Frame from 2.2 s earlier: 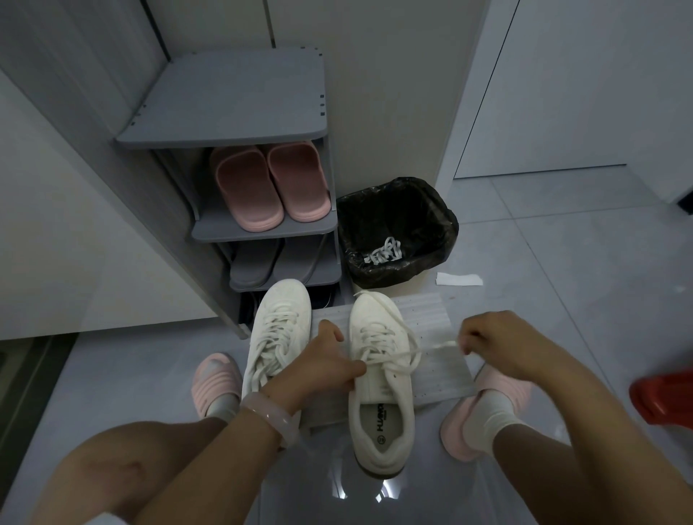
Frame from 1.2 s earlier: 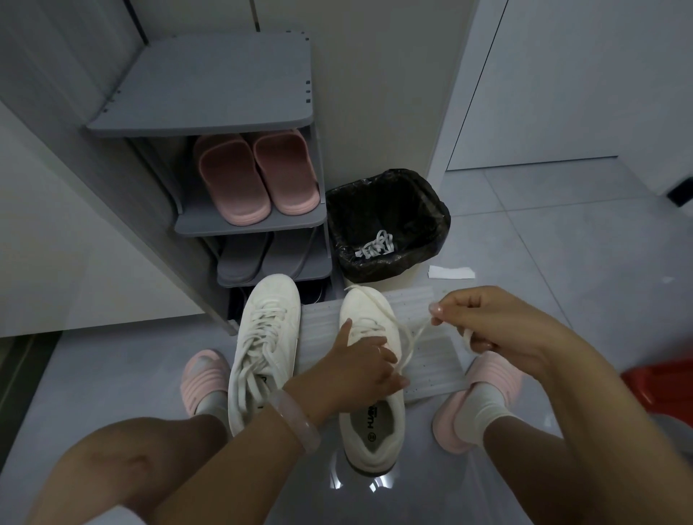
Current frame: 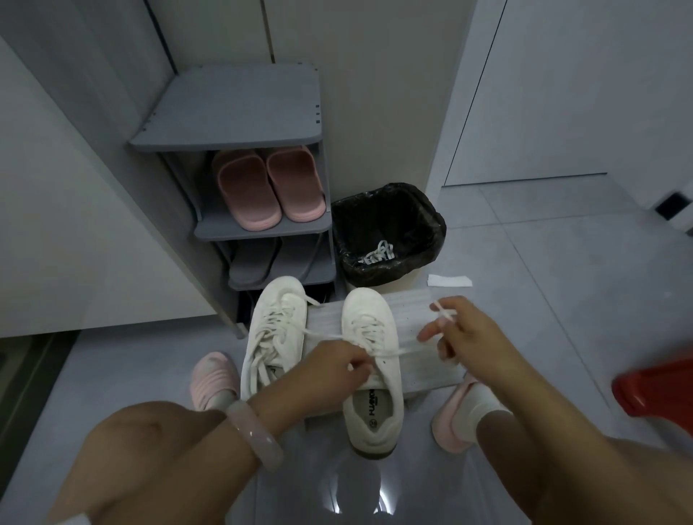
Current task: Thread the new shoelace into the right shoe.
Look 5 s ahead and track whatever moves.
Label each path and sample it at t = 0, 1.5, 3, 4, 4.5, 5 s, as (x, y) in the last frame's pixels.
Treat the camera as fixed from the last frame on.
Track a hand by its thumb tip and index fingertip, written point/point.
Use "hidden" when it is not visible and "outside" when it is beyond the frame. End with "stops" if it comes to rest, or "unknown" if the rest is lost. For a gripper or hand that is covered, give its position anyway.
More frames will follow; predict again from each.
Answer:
left hand: (366, 359)/(373, 358) (375, 352)/(379, 358) (360, 359)/(373, 336) (369, 335)/(372, 331) (341, 347)/(345, 337) (350, 321)/(346, 321)
right hand: (434, 319)/(423, 312) (373, 376)/(373, 338) (384, 352)/(381, 359) (353, 360)/(353, 344) (420, 338)/(436, 351) (395, 300)/(390, 312)

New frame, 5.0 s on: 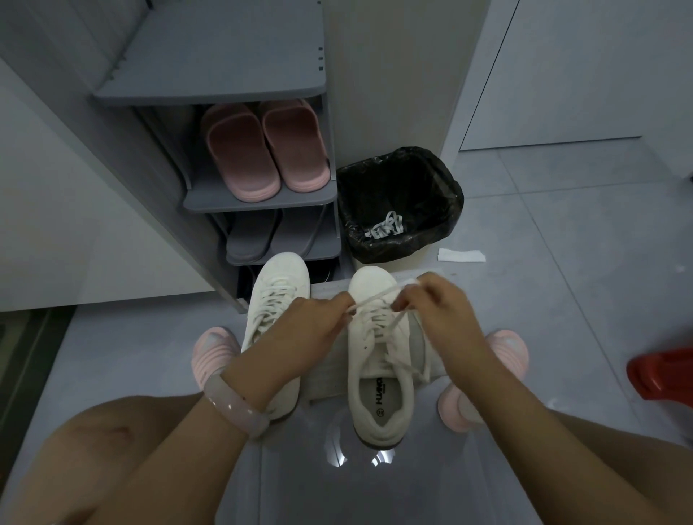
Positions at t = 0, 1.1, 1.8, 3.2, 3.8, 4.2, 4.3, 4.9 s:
white shoelace: (381, 320) (372, 319) (373, 322) (389, 330) (380, 334) stops
left hand: (357, 308)/(353, 306) (345, 332)/(345, 337) (361, 325)/(359, 330) (364, 354)/(353, 312) (363, 356)/(355, 345) (370, 352)/(363, 330) (375, 347)/(365, 322) (374, 342)/(373, 340)
right hand: (409, 285)/(403, 300) (391, 318)/(392, 324) (381, 351)/(360, 347) (546, 265)/(544, 261) (408, 344)/(415, 349) (417, 342)/(423, 345) (409, 335)/(412, 329) (396, 339)/(395, 331)

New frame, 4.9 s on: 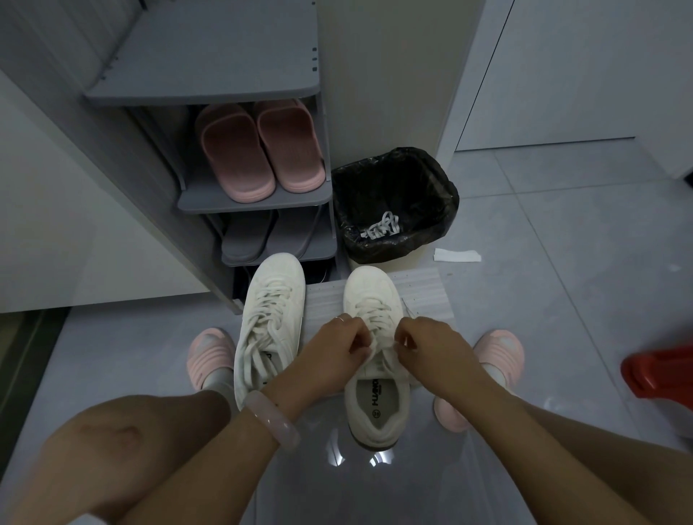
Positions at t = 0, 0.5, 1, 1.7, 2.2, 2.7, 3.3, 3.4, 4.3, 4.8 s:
left hand: (368, 342)/(368, 340) (355, 350)/(359, 325) (369, 350)/(352, 344) (368, 345)/(356, 325) (364, 332)/(360, 334) (357, 321)/(356, 329) (360, 322)/(359, 326) (364, 326)/(360, 328) (356, 317)/(352, 323) (357, 313)/(355, 315)
right hand: (391, 340)/(390, 331) (373, 363)/(373, 362) (395, 340)/(396, 346) (388, 346)/(403, 361) (386, 336)/(393, 345) (392, 325)/(395, 330) (392, 324)/(396, 332) (390, 323)/(396, 331) (392, 320)/(394, 326) (383, 321)/(388, 327)

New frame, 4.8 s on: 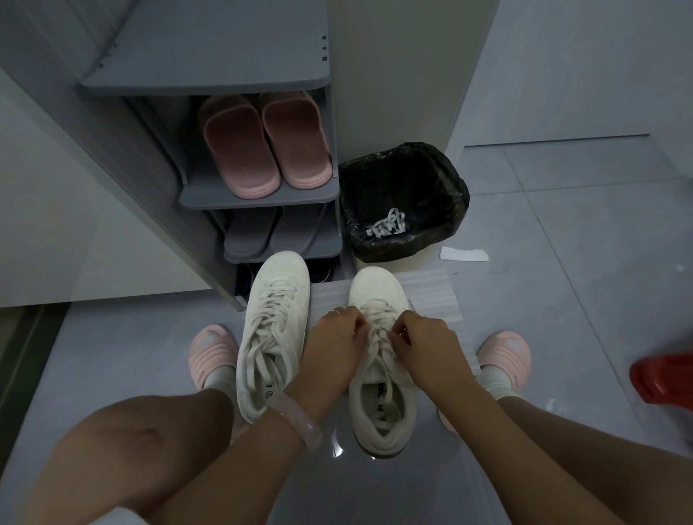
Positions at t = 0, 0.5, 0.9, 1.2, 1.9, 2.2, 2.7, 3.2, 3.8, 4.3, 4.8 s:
left hand: (364, 316)/(362, 318) (361, 311)/(360, 315) (351, 311)/(356, 317) (346, 318)/(356, 319) (371, 325)/(369, 323) (365, 323)/(370, 322) (370, 315)/(367, 320) (363, 314)/(365, 324) (364, 323)/(370, 327) (367, 318)/(368, 317) (364, 304)/(360, 306)
right hand: (391, 325)/(396, 330) (398, 319)/(395, 323) (400, 318)/(399, 323) (404, 321)/(401, 322) (398, 319)/(399, 325) (397, 319)/(399, 328) (398, 320)/(399, 329) (394, 317)/(397, 327) (398, 318)/(405, 326) (393, 317)/(395, 319) (396, 312)/(400, 314)

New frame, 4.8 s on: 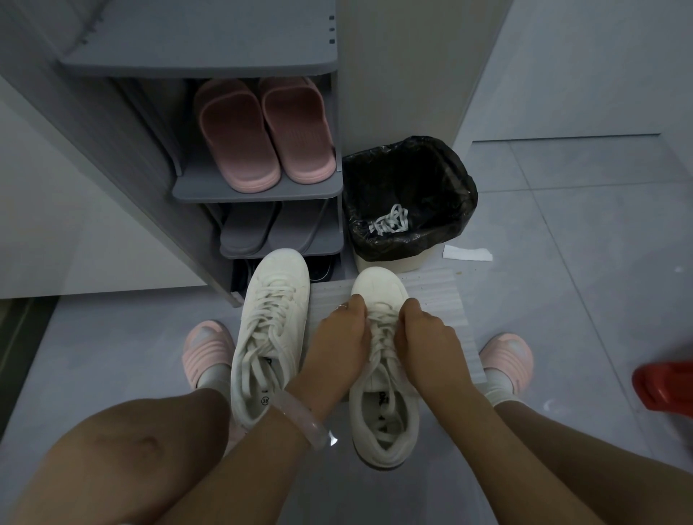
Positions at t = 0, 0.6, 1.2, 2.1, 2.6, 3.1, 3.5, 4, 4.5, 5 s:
white shoelace: (382, 341) (381, 340) (380, 340) (385, 341) (384, 344) (384, 338) (384, 338) (382, 341) (403, 354) (381, 349)
left hand: (366, 308)/(362, 309) (366, 309)/(367, 305) (365, 307)/(364, 310) (375, 303)/(377, 304) (382, 367)/(375, 322) (352, 361)/(344, 344) (376, 374)/(384, 338) (363, 368)/(381, 357) (351, 391)/(363, 384) (357, 394)/(375, 378)
right hand: (400, 317)/(404, 319) (401, 316)/(398, 316) (396, 314)/(397, 318) (407, 320)/(403, 314) (381, 362)/(393, 328) (415, 368)/(417, 333) (388, 392)/(409, 399) (371, 382)/(378, 385) (422, 296)/(396, 331) (378, 387)/(381, 381)

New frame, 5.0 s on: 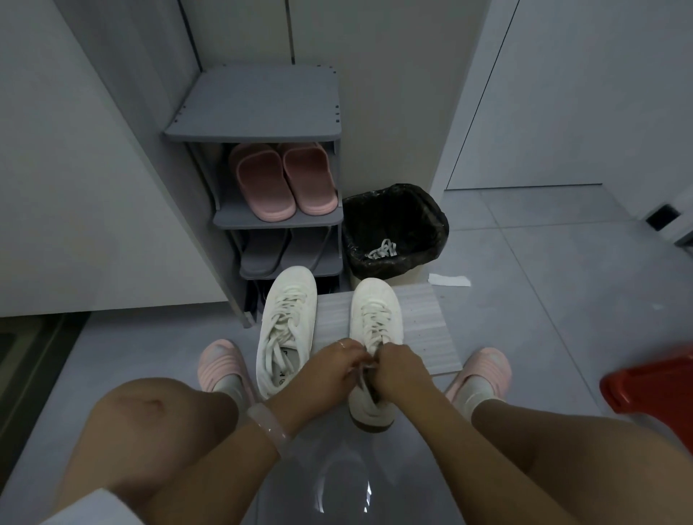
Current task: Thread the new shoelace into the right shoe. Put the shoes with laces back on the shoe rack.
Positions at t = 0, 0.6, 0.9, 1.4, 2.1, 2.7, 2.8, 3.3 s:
white sneaker (right foot): (375, 352) (374, 353) (374, 352) (372, 350) (373, 350) (368, 201) (347, 115) (301, 62)
white sneaker (left foot): (286, 337) (289, 337) (288, 338) (306, 352) (321, 352) (289, 208) (262, 127) (245, 82)
white shoelace: (376, 331) (374, 331) (374, 337) (374, 329) (375, 336) (373, 176) (354, 85) (304, 39)
left hand: (358, 362)/(372, 354) (298, 331)/(305, 341) (299, 384)/(290, 377) (319, 359)/(309, 369) (308, 365)/(306, 320) (247, 208)/(251, 138) (220, 106)/(221, 49) (217, 46)/(226, 28)
right hand: (374, 363)/(377, 362) (366, 386)/(346, 366) (389, 389)/(373, 380) (378, 368)/(366, 365) (381, 378)/(387, 338) (385, 222)/(389, 163) (369, 130)/(378, 81) (308, 48)/(313, 44)

